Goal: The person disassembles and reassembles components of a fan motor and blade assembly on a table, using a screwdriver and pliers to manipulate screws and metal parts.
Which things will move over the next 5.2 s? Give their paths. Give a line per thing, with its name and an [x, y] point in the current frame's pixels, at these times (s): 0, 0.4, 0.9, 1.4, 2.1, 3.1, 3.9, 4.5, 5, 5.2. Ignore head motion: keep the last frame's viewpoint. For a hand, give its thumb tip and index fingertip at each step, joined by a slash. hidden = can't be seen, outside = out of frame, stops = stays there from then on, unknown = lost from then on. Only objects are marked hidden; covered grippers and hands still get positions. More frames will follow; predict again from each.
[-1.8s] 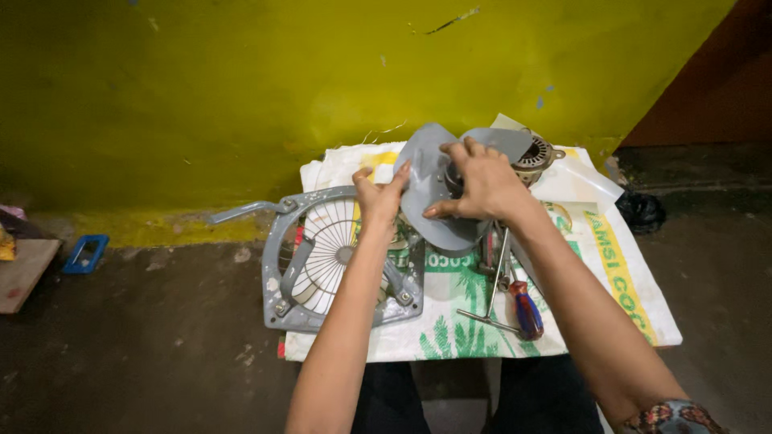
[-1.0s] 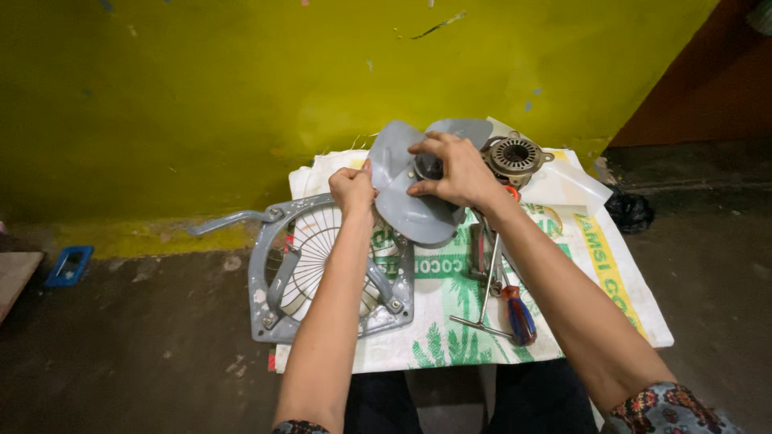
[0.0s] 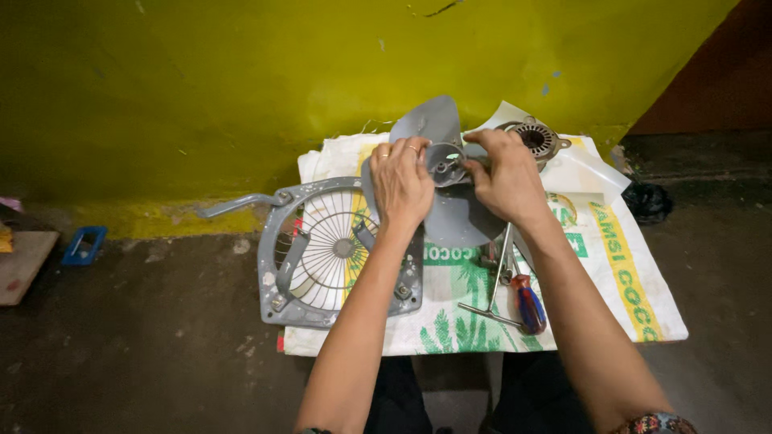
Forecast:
grey fan blade and motor assembly: [443, 176] [453, 177] [442, 177] [431, 170] [427, 171] [412, 166] [421, 163] [465, 182] [462, 192] [462, 191]
small red-handled hammer: [489, 254] [489, 254] [489, 254] [489, 254] [489, 254] hidden [471, 229] [486, 156] [477, 129] [480, 120]
left hand: [421, 153]/[424, 142] [434, 161]/[428, 161] [419, 158]/[414, 161] [406, 147]/[399, 153] [398, 149]/[390, 169] [388, 155]/[382, 163] [398, 152]/[388, 154] [448, 152]/[437, 150] [474, 171]/[471, 138] [485, 182]/[443, 99]
right hand: [471, 163]/[469, 140] [481, 149]/[479, 145] [474, 158]/[477, 142] [448, 151]/[466, 128] [521, 130]/[473, 127] [455, 190]/[475, 181] [467, 209]/[476, 201] [501, 150]/[507, 134] [476, 120]/[490, 86] [479, 111]/[495, 83]

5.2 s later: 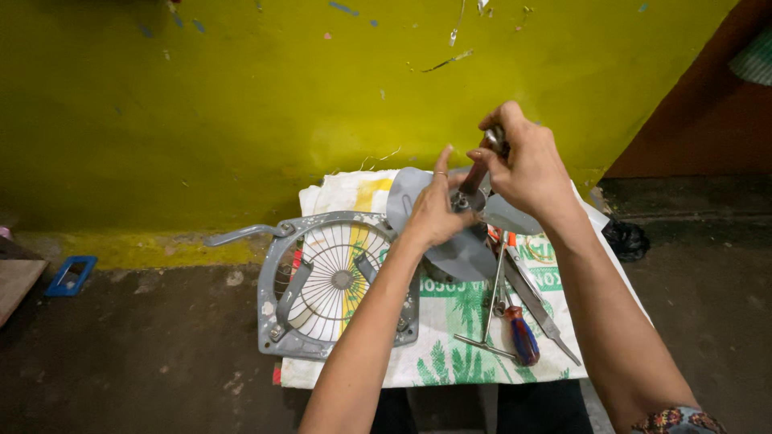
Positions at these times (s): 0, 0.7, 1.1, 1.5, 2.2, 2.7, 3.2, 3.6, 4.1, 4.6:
small red-handled hammer: [484, 163] [481, 162] [475, 169] [474, 168] [476, 164] [477, 162] [482, 170] [472, 168] [466, 165] [465, 160]
left hand: [481, 217]/[443, 143] [479, 233]/[444, 135] [476, 235]/[452, 140] [474, 231]/[456, 145] [460, 210]/[424, 177] [472, 226]/[430, 191] [461, 227]/[430, 184] stops
right hand: [476, 154]/[489, 131] [472, 153]/[486, 128] [470, 161]/[483, 138] [467, 161]/[474, 138] [459, 157]/[479, 133] [465, 144]/[494, 127] [467, 157]/[490, 139] [457, 157]/[479, 139] [448, 155]/[470, 136] [447, 149]/[469, 131]

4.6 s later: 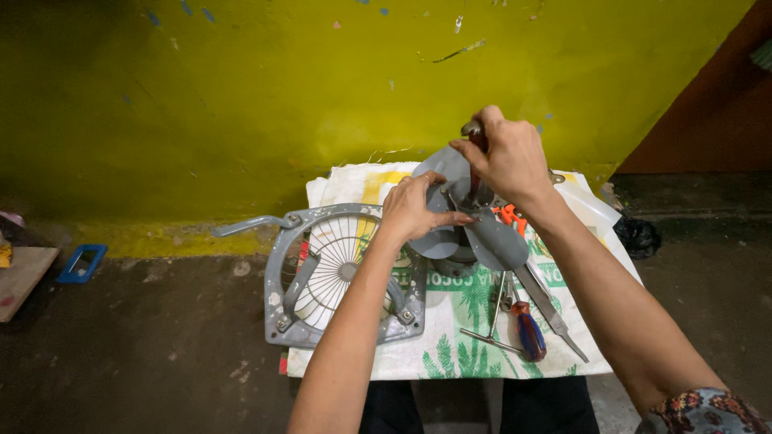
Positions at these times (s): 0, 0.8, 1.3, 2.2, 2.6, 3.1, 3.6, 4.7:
small red-handled hammer: [475, 154] [467, 154] [469, 155] [488, 163] [483, 164] [473, 173] [466, 167] [461, 170]
left hand: [468, 225]/[439, 181] [471, 224]/[437, 178] [471, 223]/[439, 181] [443, 217]/[434, 227] [461, 218]/[430, 205] [472, 253]/[456, 175] [472, 248]/[453, 174] [471, 246]/[454, 172]
right hand: [455, 144]/[478, 126] [447, 154]/[470, 136] [448, 154]/[466, 131] [472, 159]/[486, 143] [469, 162]/[478, 142] [458, 168]/[471, 147] [460, 171]/[471, 147] [455, 177]/[466, 152]

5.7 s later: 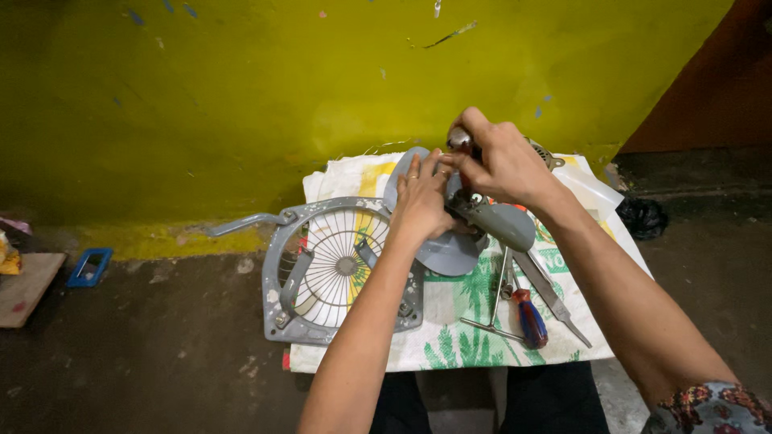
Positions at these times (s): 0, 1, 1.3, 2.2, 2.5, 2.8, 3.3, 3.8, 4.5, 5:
grey fan blade and motor assembly: [462, 213] [460, 214] [461, 213] [457, 212] [456, 215] [456, 215] [456, 215] [448, 212] [429, 199] [432, 192]
small red-handled hammer: [463, 157] [468, 157] [469, 162] [477, 162] [472, 170] [479, 168] [482, 166] [483, 166] [461, 164] [471, 175]
left hand: [460, 227]/[448, 165] [467, 234]/[447, 162] [470, 230]/[448, 159] [462, 220]/[438, 178] [457, 225]/[438, 183] [456, 223]/[437, 185] [457, 224]/[440, 182] [438, 221]/[453, 171] [413, 202]/[419, 157] [396, 209]/[416, 167]
right hand: [447, 161]/[459, 138] [452, 158]/[467, 139] [457, 159]/[470, 142] [468, 163]/[478, 133] [462, 169]/[472, 138] [466, 169]/[477, 140] [470, 169]/[482, 141] [478, 151]/[490, 136] [473, 146]/[477, 143] [498, 151]/[493, 155]

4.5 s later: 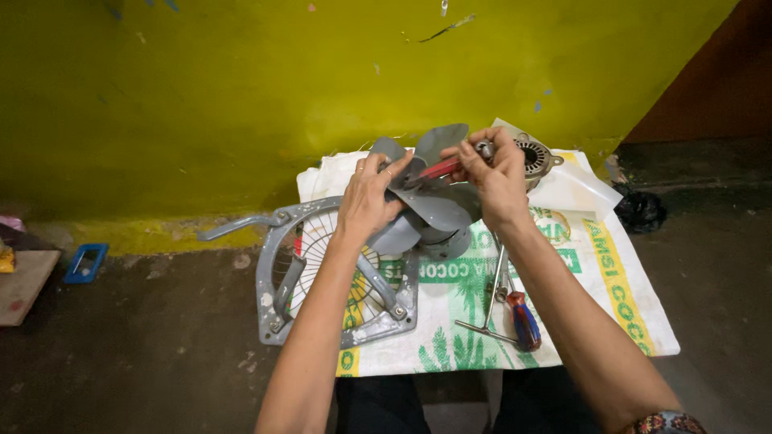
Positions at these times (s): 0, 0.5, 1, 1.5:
grey fan blade and motor assembly: [422, 198] [426, 190] [415, 188] [401, 193]
small red-handled hammer: [455, 163] [466, 173] [479, 168] [474, 186]
left hand: [406, 201]/[411, 154] [388, 207]/[410, 164] [427, 197]/[385, 163] [397, 177]/[370, 168]
right hand: [467, 144]/[472, 141] [494, 148]/[489, 152] [510, 156]/[492, 159] [482, 172]/[493, 166]

